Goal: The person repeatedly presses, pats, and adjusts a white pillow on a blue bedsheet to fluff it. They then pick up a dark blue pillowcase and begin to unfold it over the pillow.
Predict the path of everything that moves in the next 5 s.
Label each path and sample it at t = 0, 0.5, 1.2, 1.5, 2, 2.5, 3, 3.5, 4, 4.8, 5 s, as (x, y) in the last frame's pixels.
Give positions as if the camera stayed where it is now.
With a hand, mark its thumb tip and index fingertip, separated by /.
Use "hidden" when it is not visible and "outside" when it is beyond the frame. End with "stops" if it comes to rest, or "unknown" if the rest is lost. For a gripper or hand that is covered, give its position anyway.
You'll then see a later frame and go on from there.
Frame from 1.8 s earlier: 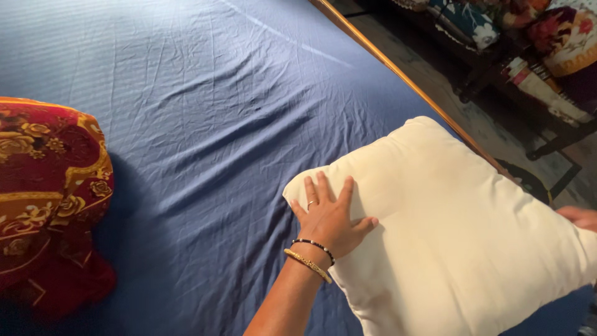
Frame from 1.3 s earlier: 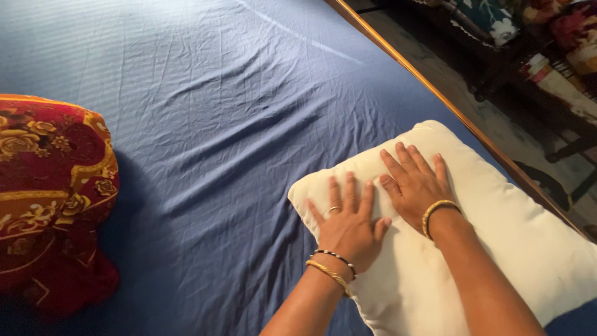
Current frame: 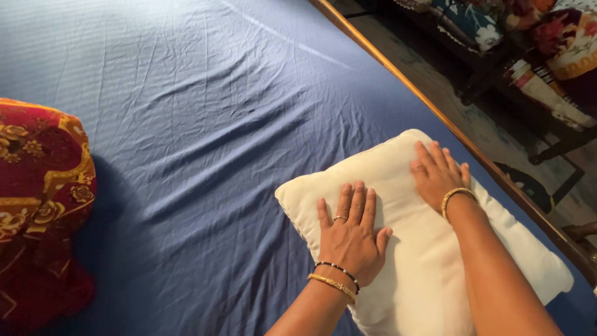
white pillow: (422, 243) (423, 246) (421, 244) (418, 242) (415, 240) (410, 238) (431, 221) (382, 221) (375, 214) (366, 219) (367, 222)
left hand: (387, 230)/(368, 191) (385, 207)/(358, 172) (386, 219)/(379, 183) (384, 217)/(377, 179) (386, 213)/(372, 177) (388, 210)/(353, 167) (358, 151)/(302, 119) (383, 200)/(367, 164) (388, 165)/(383, 136) (380, 139)/(374, 119) (375, 154)/(369, 130)
right hand: (415, 163)/(419, 142) (399, 230)/(414, 195) (411, 170)/(423, 145) (418, 234)/(441, 199) (421, 208)/(458, 175) (477, 191)/(487, 204) (543, 201)/(525, 217) (408, 200)/(422, 170) (395, 153)/(406, 132) (387, 147)/(398, 128) (381, 161)/(396, 138)

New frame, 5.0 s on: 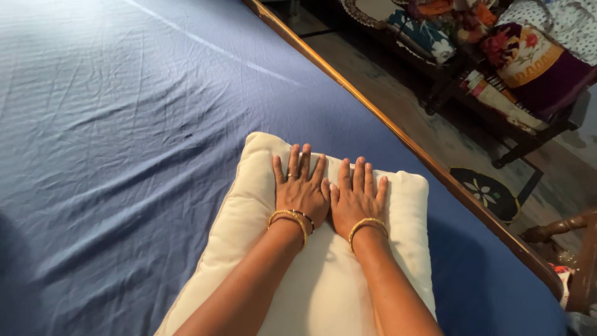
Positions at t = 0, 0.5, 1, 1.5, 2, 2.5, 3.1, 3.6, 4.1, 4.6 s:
white pillow: (322, 254) (321, 261) (323, 259) (323, 259) (325, 256) (321, 259) (323, 252) (325, 261) (323, 252) (410, 124)
left hand: (326, 180)/(320, 155) (325, 198)/(321, 171) (328, 208)/(325, 177) (322, 195)/(322, 166) (328, 190)/(323, 162) (325, 184)/(317, 157) (294, 159)/(284, 146) (262, 157)/(247, 145) (247, 175)/(244, 192) outside/(226, 1)
right hand: (333, 187)/(348, 161) (332, 182)/(349, 163) (339, 193)/(339, 163) (335, 207)/(340, 175) (336, 182)/(349, 156) (340, 196)/(352, 168) (369, 177)/(385, 165) (404, 192)/(416, 185) (431, 215)/(411, 224) outside/(569, 121)

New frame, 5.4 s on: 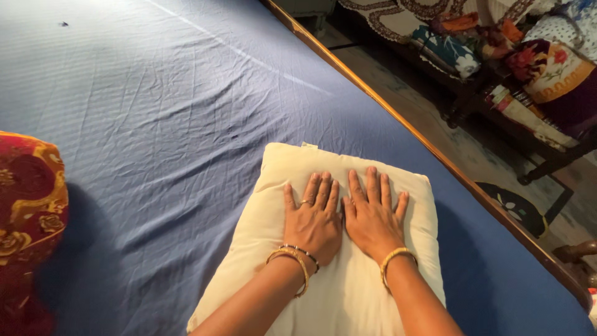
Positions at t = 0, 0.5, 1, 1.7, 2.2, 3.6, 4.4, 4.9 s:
white pillow: (336, 247) (346, 234) (345, 240) (341, 234) (338, 222) (339, 224) (345, 228) (318, 251)
left hand: (337, 210)/(333, 179) (350, 157)/(339, 146) (344, 189)/(334, 162) (346, 187)/(336, 161) (343, 180)/(335, 153) (348, 173)/(346, 153) (346, 181)/(343, 157) (258, 207)/(246, 191)
right hand: (346, 200)/(353, 172) (361, 162)/(368, 153) (353, 182)/(369, 163) (354, 183)/(368, 162) (353, 160)/(365, 145) (355, 196)/(362, 170) (354, 192)/(364, 166) (388, 234)/(417, 219)

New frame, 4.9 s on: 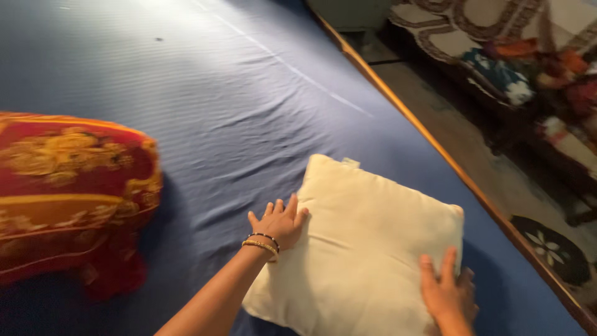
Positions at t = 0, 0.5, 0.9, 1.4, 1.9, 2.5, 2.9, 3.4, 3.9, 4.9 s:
white pillow: (364, 257) outside stops
dark blue pillowcase: hidden outside outside (209, 195) (295, 227) (248, 262) (252, 251) (265, 234) (255, 246) (221, 212)
left hand: (306, 212)/(295, 196) (129, 306)/(130, 267) outside (149, 162)/(135, 94) (249, 300)/(246, 216) (251, 169)/(262, 182) (242, 170)/(251, 156) (167, 85)/(170, 80) (227, 105)/(215, 63) (219, 125)/(231, 86)
right hand: (423, 257)/(454, 247) (250, 268)/(264, 234) (156, 335)/(178, 289) (256, 231)/(255, 216) (336, 193)/(321, 189) (270, 229)/(281, 175) (305, 183)/(298, 182) (331, 189)/(327, 172) (360, 82)/(352, 108) (347, 79)/(355, 81)

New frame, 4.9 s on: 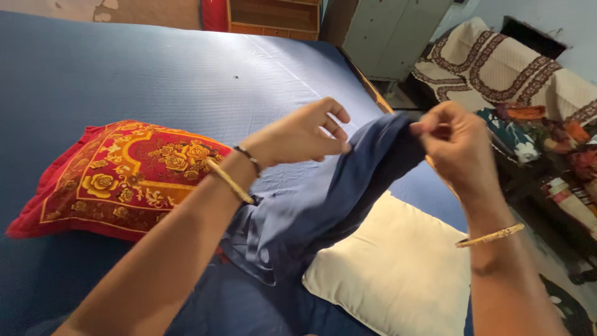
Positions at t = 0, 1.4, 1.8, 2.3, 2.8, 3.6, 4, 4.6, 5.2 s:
white pillow: (396, 271) (396, 271) (396, 271) (396, 271) (396, 271) (396, 271) (399, 252) (465, 244) (443, 264)
dark blue pillowcase: (322, 205) (413, 112) (397, 115) (345, 134) (374, 45) (307, 187) (307, 188) (305, 189) (300, 183)
left hand: (342, 148)/(341, 125) outside (347, 51)/(347, 24) (311, 28)/(296, 41) outside (321, 235)/(320, 227) (343, 225)/(349, 214) (337, 226)/(324, 202) (312, 208)/(310, 208)

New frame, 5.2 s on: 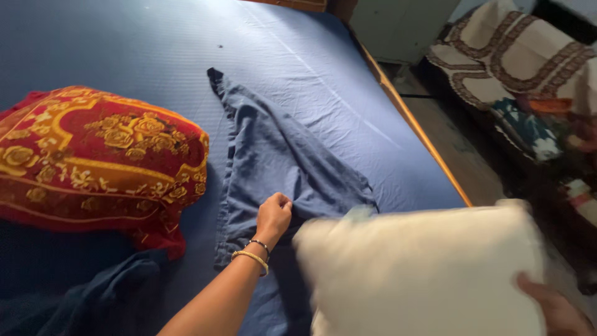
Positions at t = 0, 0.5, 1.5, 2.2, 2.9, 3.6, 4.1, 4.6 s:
white pillow: (424, 280) (329, 268) (346, 253) (346, 253) (346, 253) (346, 253) (346, 253) (356, 278)
dark blue pillowcase: (280, 173) (277, 163) (269, 170) (261, 172) (301, 152) (328, 161) (358, 163) (357, 162)
left hand: (288, 202)/(287, 202) (287, 179)/(282, 180) (244, 158)/(222, 143) (232, 154)/(235, 154) (226, 102)/(224, 102) (277, 193)/(262, 184) (303, 223)/(301, 210) (296, 228)/(293, 219)
right hand: (502, 272)/(499, 275) (344, 218)/(356, 208) (292, 164)/(291, 160) (294, 147)/(307, 143) (382, 99)/(371, 85) (355, 213)/(366, 213) (371, 224)/(387, 209) (330, 229)/(350, 213)

